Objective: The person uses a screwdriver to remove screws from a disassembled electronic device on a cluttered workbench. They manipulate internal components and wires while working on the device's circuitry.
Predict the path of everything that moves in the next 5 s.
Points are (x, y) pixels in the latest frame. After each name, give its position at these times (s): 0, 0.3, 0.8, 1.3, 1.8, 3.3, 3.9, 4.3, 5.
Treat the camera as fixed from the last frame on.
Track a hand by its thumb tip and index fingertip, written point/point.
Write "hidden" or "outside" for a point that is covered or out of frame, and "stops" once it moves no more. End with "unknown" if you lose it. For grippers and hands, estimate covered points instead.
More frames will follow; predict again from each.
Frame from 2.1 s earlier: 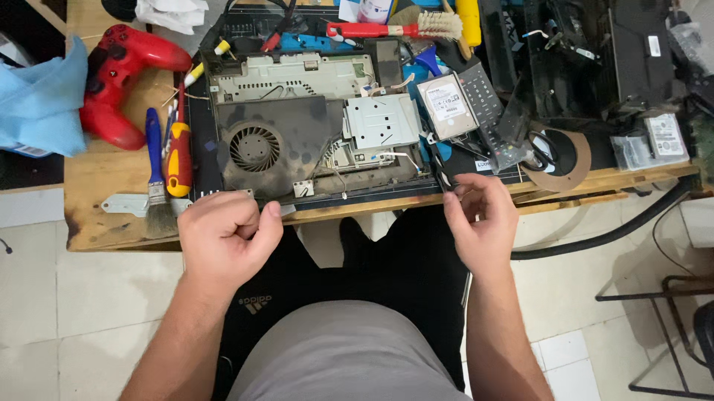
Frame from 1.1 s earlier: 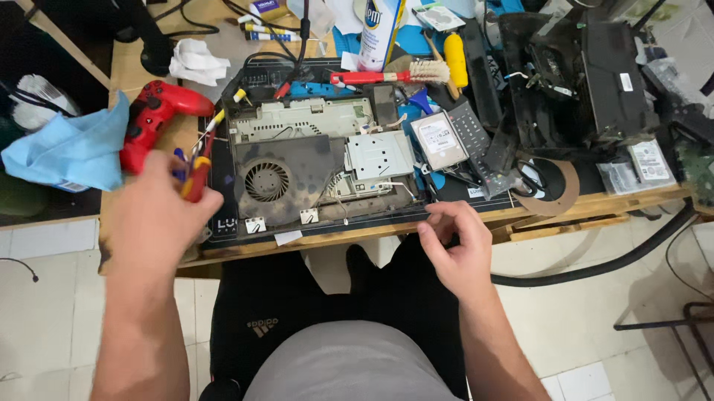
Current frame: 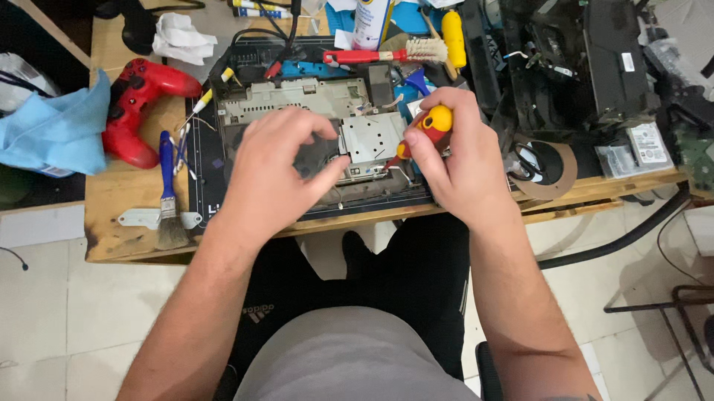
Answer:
red and yellow screwdriver: (425, 131) (363, 140) (335, 138) (335, 138) (329, 140) hidden (287, 165) (292, 171) hidden
left hand: (344, 164)/(329, 145) (303, 161)/(292, 148) (290, 162)/(280, 151) (286, 163)/(276, 152) (285, 162)/(275, 151) (325, 168)/(313, 149) (325, 177)/(316, 165) (330, 175)/(301, 169) (335, 166)/(314, 158)
right hand: (411, 133)/(425, 107) (359, 143)/(368, 116) (337, 142)/(347, 118) (342, 140)/(350, 118) (338, 141)/(347, 119) (296, 154)/(315, 137) (310, 175)/(301, 151) (318, 171)/(306, 162) (300, 141)/(313, 140)

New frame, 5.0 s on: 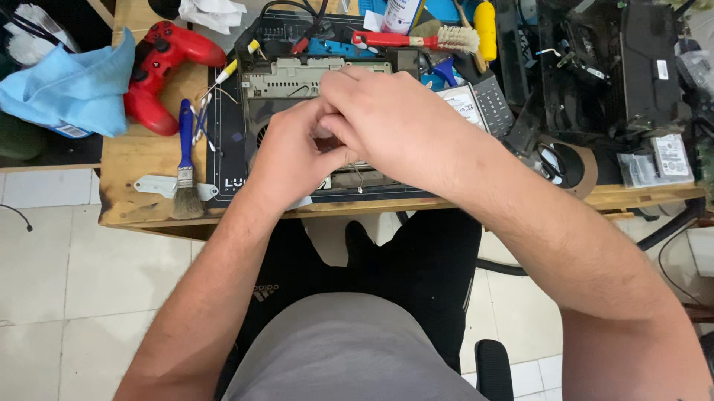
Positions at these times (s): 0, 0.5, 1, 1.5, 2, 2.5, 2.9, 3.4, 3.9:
left hand: (360, 149)/(340, 138) (361, 150)/(338, 137) (357, 153)/(332, 139) (352, 151)/(336, 137) (351, 151)/(351, 140) (346, 156)/(340, 145) stops
right hand: (330, 118)/(343, 118) (327, 119)/(342, 119) (333, 133)/(337, 123) (325, 148)/(336, 126) (341, 135)/(330, 122) (321, 145)/(339, 113) (347, 137)/(339, 118) (322, 127)/(341, 103) (350, 144)/(332, 116)

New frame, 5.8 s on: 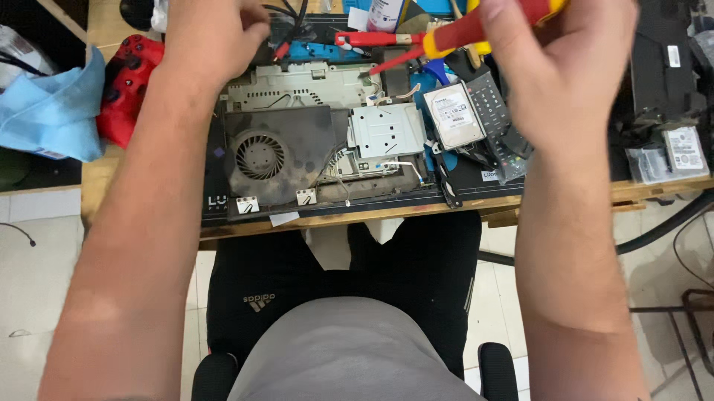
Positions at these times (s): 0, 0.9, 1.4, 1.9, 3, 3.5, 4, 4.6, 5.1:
red and yellow screwdriver: (463, 32) (421, 88) (433, 112) (439, 121) (436, 117) (436, 118) (422, 120) (412, 124) (411, 117)
left hand: (262, 27)/(266, 26) (346, 100)/(346, 86) (355, 149)/(355, 133) (357, 150)/(357, 134) (358, 153)/(358, 137) (361, 153)/(359, 137) (383, 150)/(383, 136) (403, 151)/(400, 145) (406, 152)/(405, 139)
right hand: outside/(509, 1) (412, 86)/(425, 59) (420, 114)/(430, 94) (426, 121)/(437, 101) (422, 118)/(435, 100) (424, 120)/(435, 100) (401, 124)/(424, 104) (404, 139)/(412, 117) (384, 129)/(402, 119)

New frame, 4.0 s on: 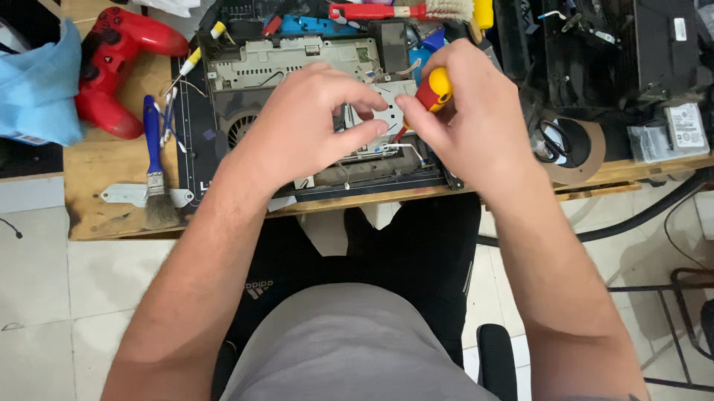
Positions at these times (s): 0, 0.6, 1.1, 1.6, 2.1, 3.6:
red and yellow screwdriver: (427, 97) (417, 101) (416, 93) (415, 84) (409, 105) (415, 97)
left hand: (386, 129)/(385, 114) (406, 131)/(403, 124) (408, 132)/(408, 118) (428, 127)/(416, 96) (412, 131)/(402, 111) (398, 129)/(393, 132)
right hand: (405, 101)/(429, 80) (408, 117)/(417, 93) (388, 106)/(407, 95) (406, 91)/(418, 80) (408, 109)/(405, 92) (392, 103)/(407, 65)

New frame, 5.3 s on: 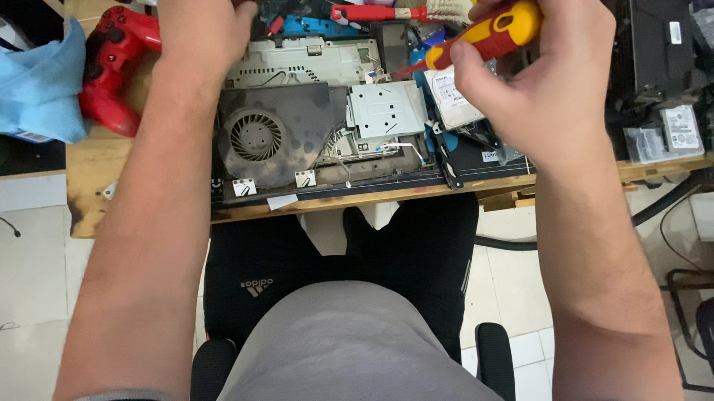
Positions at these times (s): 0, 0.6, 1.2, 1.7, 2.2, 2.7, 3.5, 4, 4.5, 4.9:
red and yellow screwdriver: (474, 42) (432, 68) (432, 59) (462, 23) (438, 13) (423, 7) (419, 5) (409, 11) (414, 5) (414, 6)
left hand: (252, 5)/(242, 6) (330, 107)/(328, 96) (322, 120)/(319, 102) (351, 109)/(346, 91) (398, 68)/(396, 55) (401, 57)/(389, 62) (395, 63)/(385, 64) stops
right hand: (460, 46)/(486, 7) (411, 64)/(431, 40) (416, 53)/(436, 32) (444, 19)/outside (413, 14)/outside (401, 15)/outside (397, 12)/outside (408, 36)/(400, 3) (384, 12)/(420, 2) (385, 11)/(414, 2)

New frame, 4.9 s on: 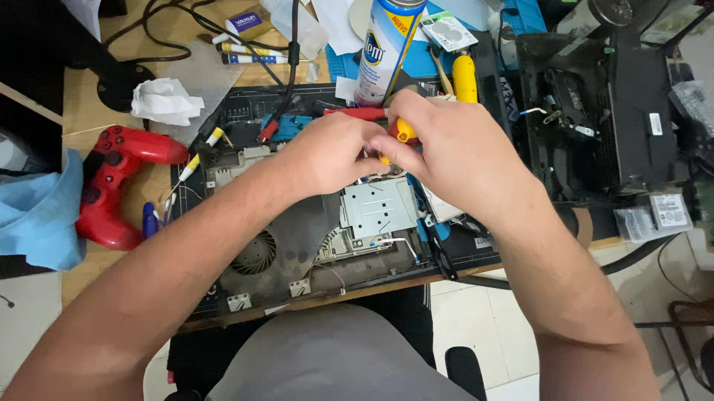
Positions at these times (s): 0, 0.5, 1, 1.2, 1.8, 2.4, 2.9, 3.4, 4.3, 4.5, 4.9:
red and yellow screwdriver: (399, 135) (404, 133) (400, 139) (391, 134) (392, 140) (400, 136) (391, 133) (384, 132) (389, 144) (401, 137) (430, 95)
left hand: (385, 169)/(377, 162) (385, 166)/(380, 159) (394, 167)/(390, 162) (400, 171)/(381, 151) (400, 178)/(378, 162) (389, 167)/(366, 167) (383, 170)/(367, 161) (394, 176)/(372, 160) (352, 159)/(362, 148) (350, 157)/(360, 150) (357, 151)/(353, 153)
right hand: (372, 142)/(399, 127) (372, 137)/(410, 126) (378, 168)/(405, 137) (372, 146)/(399, 137) (408, 159)/(402, 133) (367, 158)/(385, 123) (363, 151)/(383, 123) (364, 147)/(377, 124) (401, 159)/(381, 137) (422, 151)/(395, 126) (455, 114)/(443, 73)

